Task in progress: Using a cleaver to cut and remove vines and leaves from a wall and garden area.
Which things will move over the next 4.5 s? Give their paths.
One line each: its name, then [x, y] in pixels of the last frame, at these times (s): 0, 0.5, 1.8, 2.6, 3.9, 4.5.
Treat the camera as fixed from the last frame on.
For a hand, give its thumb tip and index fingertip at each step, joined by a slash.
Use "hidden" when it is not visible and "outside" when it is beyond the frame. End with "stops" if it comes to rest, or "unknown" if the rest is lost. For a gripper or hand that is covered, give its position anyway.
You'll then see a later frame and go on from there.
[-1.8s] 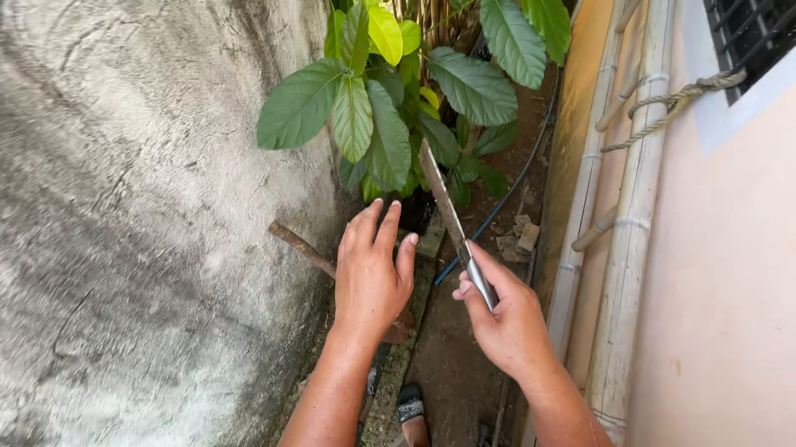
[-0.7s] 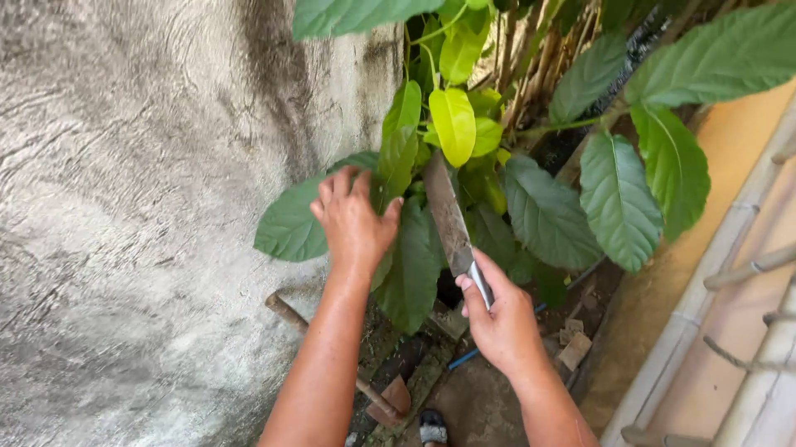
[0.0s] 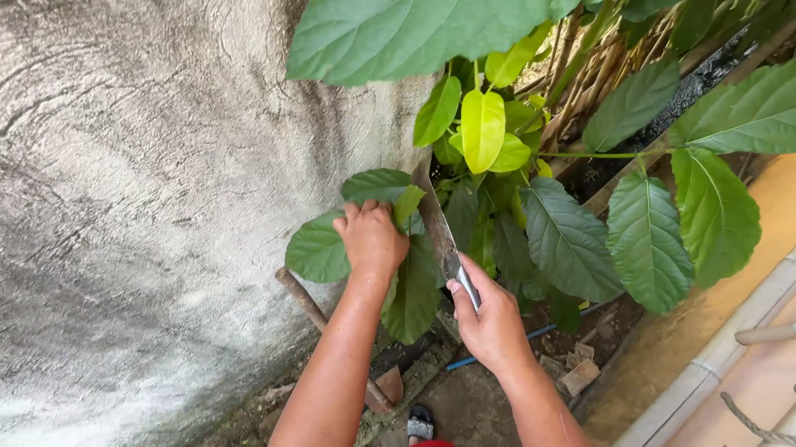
steel cleaver: [443, 236] [440, 222] [475, 197] [452, 185] outside outside
small leafy sprig: [396, 236] [406, 253] [426, 206] [414, 211] outside outside
left hand: [387, 231]/[388, 214] [403, 218]/[398, 211] [439, 201]/[420, 197] [410, 200]/[406, 194] outside outside
right hand: [454, 287]/[459, 256] [454, 281]/[461, 250] [482, 243]/[492, 219] [467, 231]/[470, 206] outside outside

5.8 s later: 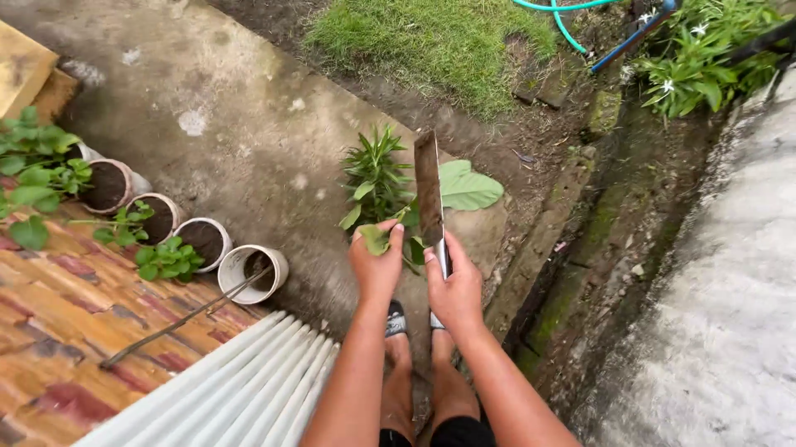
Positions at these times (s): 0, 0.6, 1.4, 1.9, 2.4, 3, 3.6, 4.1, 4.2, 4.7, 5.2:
steel cleaver: [432, 205] [417, 159] [623, 175] outside outside outside outside outside outside hidden outside
small leafy sprig: [386, 236] [390, 197] [417, 237] [417, 237] hidden hidden hidden hidden hidden hidden hidden
left hand: [398, 227]/[394, 222] [403, 205]/[379, 184] [580, 202]/[546, 144] outside outside outside outside unknown
right hand: [429, 254]/[442, 230] [418, 191]/[425, 175] [600, 251]/[627, 210] outside outside outside outside outside outside outside outside

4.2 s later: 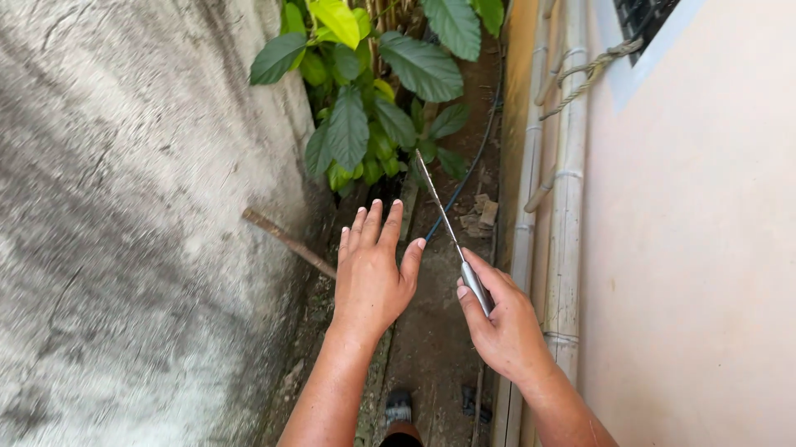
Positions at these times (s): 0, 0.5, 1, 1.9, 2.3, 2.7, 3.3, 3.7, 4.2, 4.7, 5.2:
steel cleaver: [450, 230] [453, 112] [439, 66] outside [422, 11] outside outside [395, 13] [364, 38] [375, 29] [385, 4]
bunch of large-leafed branches: [463, 22] [463, 22] [463, 22] [463, 22] [463, 22] [454, 13] [447, 74] [369, 106] [348, 110] [364, 97] [369, 80]
left hand: [420, 242]/[395, 202] [419, 114]/[408, 99] [408, 69]/[402, 62] outside outside [412, 13]/[419, 24] [408, 48]/[412, 51] [351, 64]/[348, 70] [332, 78]/[331, 75] [345, 60]/[345, 58] [351, 41]/[352, 41]
right hand: [464, 290]/[466, 249] [458, 160]/[464, 135] [446, 101]/[448, 84] [398, 71]/[399, 59] [431, 40]/[432, 28] [449, 14]/[448, 4] [447, 14]/[444, 3] [419, 38]/[413, 31] [390, 59]/[383, 49] [397, 51]/[392, 39] [405, 34]/[404, 22]

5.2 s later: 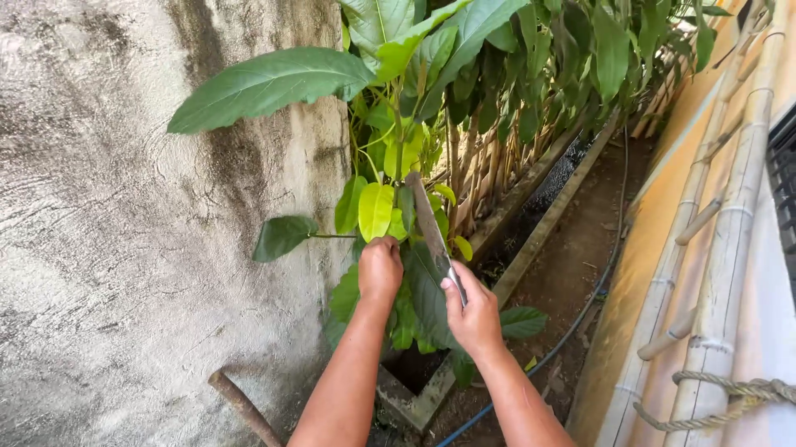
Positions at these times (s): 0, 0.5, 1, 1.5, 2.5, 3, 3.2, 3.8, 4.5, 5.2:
steel cleaver: [433, 236] [415, 262] [387, 252] [453, 215] [463, 129] [450, 128] [439, 120] [413, 152] [313, 259] outside
bunch of large-leafed branches: [408, 283] [397, 276] [394, 293] [414, 260] [422, 74] [404, 75] [388, 79] [361, 149] [275, 286] outside
left hand: [394, 245]/[395, 245] [378, 252]/[382, 249] [376, 248]/[375, 240] [411, 201]/[403, 198] [436, 90]/[424, 90] [422, 91]/[407, 94] [411, 97]/[392, 104] [390, 143]/[385, 147] [293, 285]/[287, 290] outside
right hand: [444, 280]/[450, 262] [429, 301]/[432, 283] [404, 281]/[405, 268] [461, 263]/[463, 250] [466, 176]/[462, 165] [453, 178]/[449, 168] [444, 168]/[440, 162] [424, 192]/[426, 184] [335, 315]/[336, 303] outside

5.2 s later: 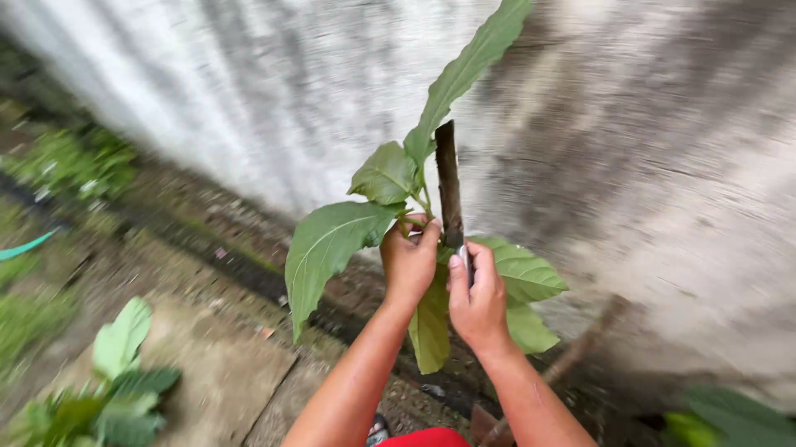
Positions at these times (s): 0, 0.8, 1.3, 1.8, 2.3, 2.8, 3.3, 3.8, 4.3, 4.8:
steel cleaver: [450, 199] [209, 216] [140, 252] [10, 301] outside outside outside outside [193, 128] [465, 192]
bunch of large-leafed branches: [413, 217] [245, 272] [214, 320] [135, 359] [107, 389] [90, 401] [157, 383] [157, 383] [157, 383] hidden
left hand: [435, 221]/[429, 226] [214, 253]/[216, 259] [168, 291]/[174, 304] [70, 324]/[77, 340] outside outside [40, 363]/[31, 378] [19, 264]/outside [176, 151]/[164, 133] [429, 199]/[435, 172]
right hand: [456, 257]/[461, 247] [242, 256]/[245, 244] [182, 279]/[175, 260] [67, 316]/[58, 301] [1, 329]/outside outside [20, 344]/[15, 337] [25, 251]/[21, 235] [200, 163]/[209, 145] [434, 230]/[461, 217]

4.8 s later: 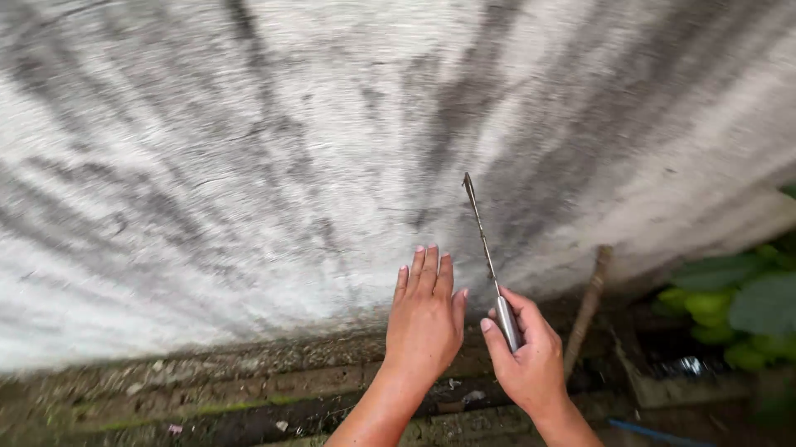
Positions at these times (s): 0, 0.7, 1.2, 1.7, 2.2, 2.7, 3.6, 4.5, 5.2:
steel cleaver: [488, 261] outside outside outside outside outside outside outside [620, 278]
green stem with one large leaf: hidden hidden hidden hidden outside outside [690, 169] [638, 199] [459, 282]
left hand: [462, 294]/[444, 258] [725, 413]/[729, 357] outside outside outside outside [725, 228]/[720, 230] [695, 251]/[690, 255] [522, 280]/[519, 280]
right hand: [487, 321]/[502, 289] outside outside outside outside outside outside outside [648, 324]/[641, 309]

